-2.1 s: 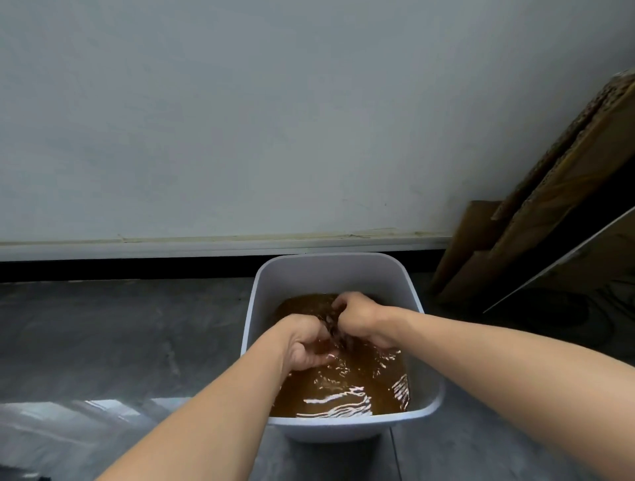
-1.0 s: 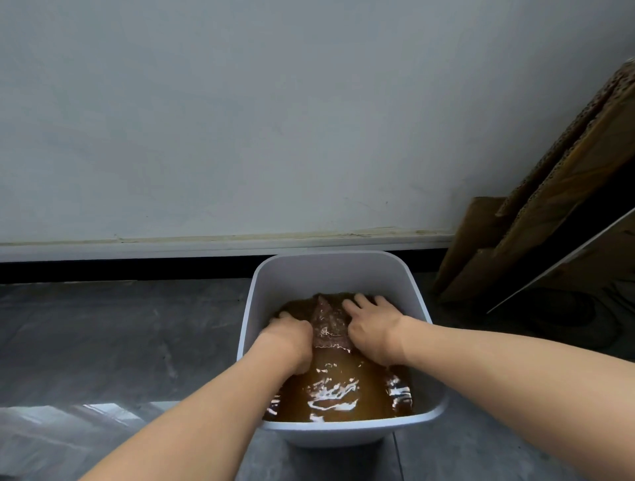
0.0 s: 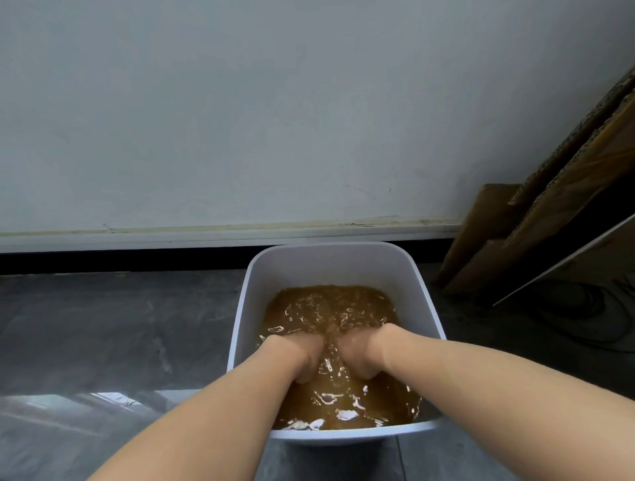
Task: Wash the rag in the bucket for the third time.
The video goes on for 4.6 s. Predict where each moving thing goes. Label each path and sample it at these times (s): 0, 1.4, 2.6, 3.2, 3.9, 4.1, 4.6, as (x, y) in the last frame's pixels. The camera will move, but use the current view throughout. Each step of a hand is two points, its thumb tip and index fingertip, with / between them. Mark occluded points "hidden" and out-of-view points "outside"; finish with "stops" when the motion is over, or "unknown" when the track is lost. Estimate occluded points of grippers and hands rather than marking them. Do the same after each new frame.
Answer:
pinkish-brown rag: (330, 332) hidden hidden (336, 341) (317, 348) (336, 350) (339, 323)
left hand: (303, 369)/(315, 345) (326, 330)/(313, 323) (322, 334)/(317, 333) (337, 337)/(347, 345) (315, 318)/(322, 329) (331, 319)/(340, 331) (320, 306)/(338, 313)
right hand: (355, 363)/(351, 354) (335, 352)/(325, 330) (330, 337)/(324, 339) (352, 289)/(350, 301) (324, 300)/(322, 318) (334, 286)/(334, 301) (334, 310)/(341, 297)

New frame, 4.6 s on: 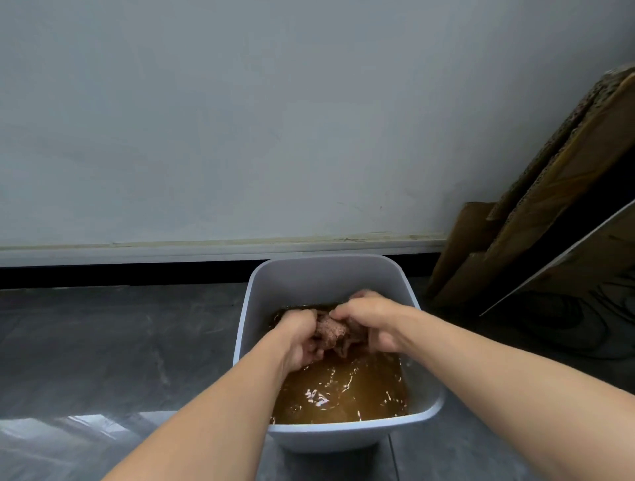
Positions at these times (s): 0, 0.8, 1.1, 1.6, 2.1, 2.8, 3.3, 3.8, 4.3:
pinkish-brown rag: (334, 331) (324, 341) (319, 328) (320, 343) (326, 344) (339, 343) (331, 345) (323, 346) (328, 352)
left hand: (316, 316)/(334, 322) (318, 338)/(311, 332) (319, 342)/(315, 342) (326, 307)/(327, 321) (320, 338)/(298, 329) (331, 311)/(338, 334) (324, 341)/(327, 356) (327, 314)/(329, 329) (318, 341)/(302, 333)
right hand: (330, 318)/(336, 306) (335, 359)/(327, 323) (322, 338)/(323, 341) (335, 292)/(332, 306) (349, 362)/(326, 320) (343, 294)/(344, 305) (331, 349)/(336, 332) (333, 299)/(329, 314) (341, 369)/(334, 328)

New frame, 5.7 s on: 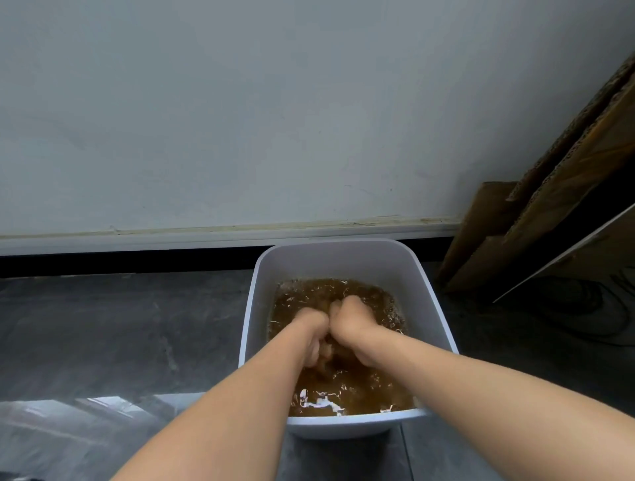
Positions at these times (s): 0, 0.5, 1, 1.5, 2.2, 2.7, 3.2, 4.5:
pinkish-brown rag: (329, 347) (342, 320) (342, 317) (343, 313) (344, 317) (337, 323) (329, 329) (346, 320)
left hand: (329, 316)/(334, 330) (335, 307)/(341, 315) (334, 323)/(340, 331) (345, 293)/(345, 300) (333, 343)/(331, 304) (342, 318)/(339, 339) (335, 305)/(334, 318) (346, 301)/(343, 320)
right hand: (336, 305)/(333, 318) (356, 276)/(356, 293) (334, 315)/(333, 327) (353, 281)/(354, 289) (364, 332)/(356, 323) (343, 337)/(345, 337) (340, 285)/(335, 300) (352, 306)/(356, 297)

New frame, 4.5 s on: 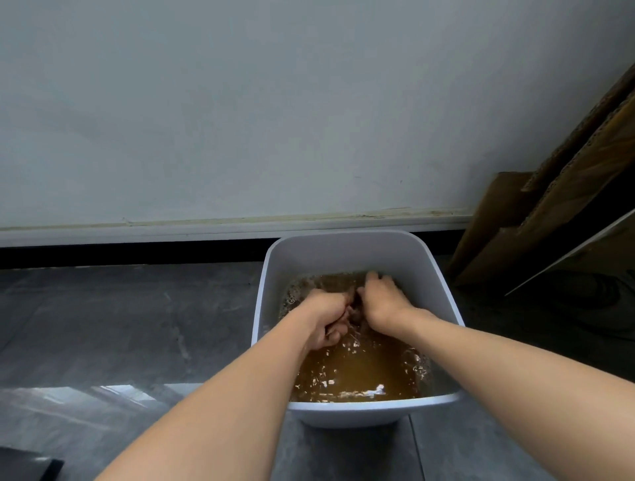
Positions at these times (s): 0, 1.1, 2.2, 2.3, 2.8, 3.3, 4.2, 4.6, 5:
pinkish-brown rag: (355, 311) (349, 308) (360, 305) (361, 304) (356, 292) (341, 320) (363, 312) (353, 320) (353, 312)
left hand: (356, 292)/(353, 311) (337, 295)/(345, 306) (367, 294)/(348, 304) (365, 318)/(337, 299) (334, 305)/(334, 295) (331, 331)/(326, 315) (356, 291)/(363, 311) (343, 312)/(339, 313) (324, 350)/(333, 328)
right hand: (361, 298)/(366, 289) (367, 296)/(369, 286) (373, 265)/(367, 284) (359, 259)/(369, 273) (365, 251)/(365, 253) (357, 333)/(343, 295) (368, 267)/(367, 281) (368, 348)/(345, 298) (377, 336)/(371, 331)

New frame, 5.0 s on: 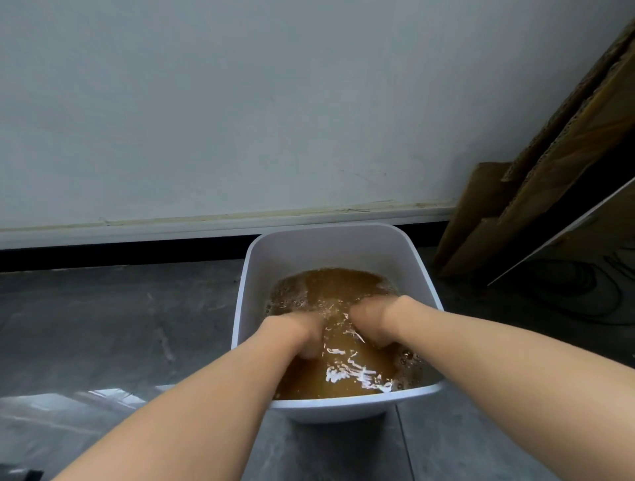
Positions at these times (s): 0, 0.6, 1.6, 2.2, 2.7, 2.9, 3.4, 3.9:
pinkish-brown rag: (339, 306) (338, 291) (341, 302) (335, 307) (345, 289) (337, 296) (341, 289) (344, 282)
left hand: (311, 346)/(320, 323) (365, 286)/(366, 292) (340, 294)/(347, 276) (329, 321)/(335, 328) (335, 291)/(341, 272) (326, 299)/(331, 290) (332, 321)/(343, 322) (350, 282)/(337, 280)
right hand: (363, 329)/(358, 324) (350, 306)/(326, 303) (333, 303)/(321, 302) (336, 306)/(332, 289) (321, 314)/(314, 312) (334, 322)/(338, 331) (338, 280)/(330, 269) (321, 309)/(314, 314)

